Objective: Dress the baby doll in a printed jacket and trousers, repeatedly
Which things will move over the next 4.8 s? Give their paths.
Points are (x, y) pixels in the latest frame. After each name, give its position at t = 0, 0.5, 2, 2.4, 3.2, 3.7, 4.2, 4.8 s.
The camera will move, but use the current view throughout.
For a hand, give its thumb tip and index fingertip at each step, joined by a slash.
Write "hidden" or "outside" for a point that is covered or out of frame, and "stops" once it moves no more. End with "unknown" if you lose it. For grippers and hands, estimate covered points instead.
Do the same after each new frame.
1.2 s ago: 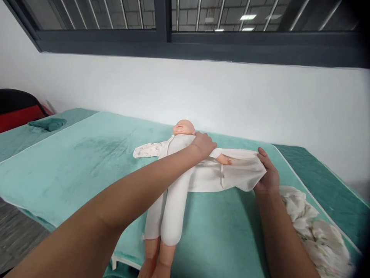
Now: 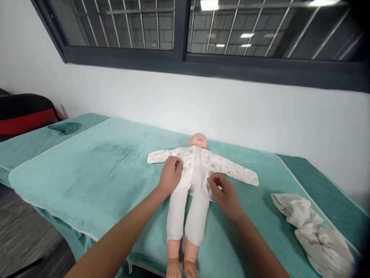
left hand: (182, 161)/(183, 164) (158, 165)/(161, 155) (151, 156)/(153, 152) (147, 154)/(149, 150) (148, 155)/(151, 151) (168, 183)/(171, 177) (173, 184)/(174, 182) (169, 180)/(172, 176)
right hand: (209, 179)/(211, 184) (210, 167)/(209, 162) (192, 163)/(194, 160) (196, 147)/(196, 144) (203, 201)/(203, 187) (223, 208)/(227, 196) (216, 201)/(218, 189) (232, 200)/(233, 196)

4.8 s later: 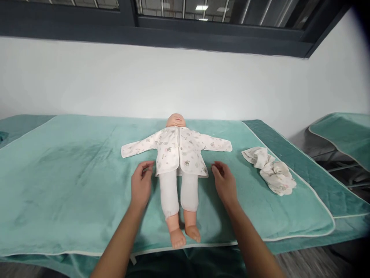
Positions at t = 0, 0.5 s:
left hand: (151, 168)/(154, 164) (163, 144)/(161, 141)
right hand: (213, 167)/(214, 163) (200, 142)/(195, 141)

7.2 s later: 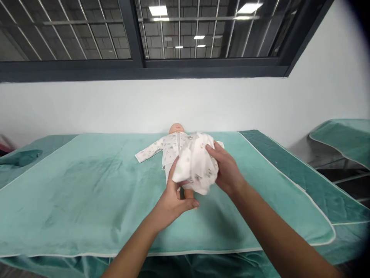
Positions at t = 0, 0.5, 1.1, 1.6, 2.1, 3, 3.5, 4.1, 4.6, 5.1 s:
printed baby trousers: (196, 163) (161, 182) (167, 179) (168, 189) (165, 205) (166, 209) (170, 200) (177, 203) (181, 240) (181, 223)
left hand: (196, 193)/(181, 160) (161, 164)/(161, 151) (156, 152)/(154, 155) (149, 153)/(146, 141) (165, 172)/(165, 175) (168, 185)/(174, 175) (175, 196)/(177, 190) (175, 194)/(182, 181) (181, 236)/(183, 219) (184, 195)/(182, 198)
right hand: (206, 146)/(199, 141) (175, 190)/(165, 172) (174, 159)/(177, 154) (184, 142)/(192, 146) (165, 177)/(163, 165) (171, 154)/(167, 160) (175, 161)/(169, 164) (186, 166)/(178, 167) (195, 276)/(187, 262) (196, 196)/(197, 201)

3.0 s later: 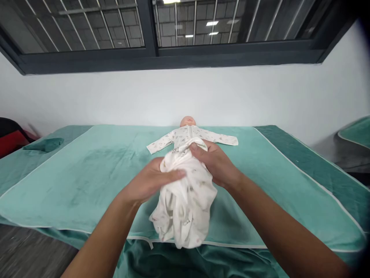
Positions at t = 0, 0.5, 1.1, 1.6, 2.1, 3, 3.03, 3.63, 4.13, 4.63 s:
printed baby trousers: (185, 197) (187, 189) (192, 192) (197, 228) (193, 212) (199, 208) (199, 208) (195, 187) (199, 192) (196, 175)
left hand: (186, 174)/(190, 164) (193, 185)/(193, 180) (191, 183)/(196, 171) (196, 224)/(197, 208) (197, 186)/(195, 188) (210, 182)/(209, 181) (210, 181)/(210, 180) (198, 158)/(200, 157) (204, 178)/(205, 171) (190, 151)/(194, 148)
right hand: (191, 142)/(185, 149) (192, 150)/(185, 154) (202, 157)/(192, 158) (212, 262)/(202, 249) (209, 188)/(209, 193) (213, 177)/(212, 180) (213, 177)/(212, 179) (214, 161)/(214, 165) (219, 162)/(216, 164) (214, 151)/(211, 153)

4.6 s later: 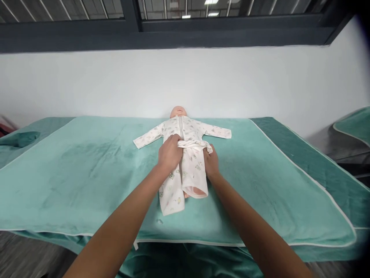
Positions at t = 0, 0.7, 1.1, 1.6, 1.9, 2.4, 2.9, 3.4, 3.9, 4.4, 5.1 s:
printed baby trousers: (184, 174) (175, 177) (176, 178) (177, 177) (177, 176) (178, 177) (177, 180) (184, 176) (186, 173) (196, 186) (190, 201)
left hand: (178, 147)/(182, 144) (168, 150)/(172, 151) (171, 155)/(170, 152) (183, 158)/(176, 155) (173, 153)/(168, 155) (174, 152)/(171, 154) (171, 153)/(171, 154) (176, 156)/(175, 152) (183, 157)/(182, 153) (191, 173)/(190, 173) (176, 201)/(173, 207)
right hand: (204, 147)/(202, 148) (179, 158)/(183, 159) (181, 163)/(189, 163) (181, 145)/(183, 148) (178, 147)/(181, 149) (179, 155)/(182, 154) (178, 168)/(175, 162) (178, 157)/(180, 156) (183, 153)/(185, 151) (185, 163)/(180, 165) (187, 173)/(185, 171)

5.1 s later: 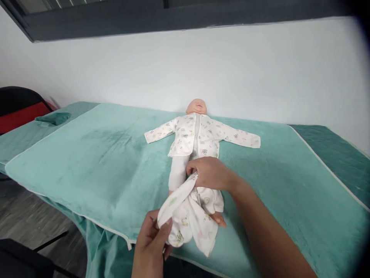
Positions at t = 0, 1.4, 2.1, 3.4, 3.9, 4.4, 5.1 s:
printed baby jacket: (197, 135) (197, 135) (197, 135) (197, 135) (195, 132) (171, 130) (168, 132)
printed baby trousers: (193, 214) (182, 197) (184, 205) (191, 185) stops
left hand: (174, 216)/(171, 219) (167, 162)/(167, 169) (172, 191)/(169, 189) (169, 163)/(171, 161) (187, 152)/(183, 145) (152, 133)/(154, 142) (169, 148)/(166, 154)
right hand: (194, 181)/(192, 178) (185, 182)/(189, 176) (187, 183)/(193, 183) (190, 166)/(193, 164) (200, 147)/(202, 148) (237, 140)/(233, 139) (216, 152)/(215, 146)

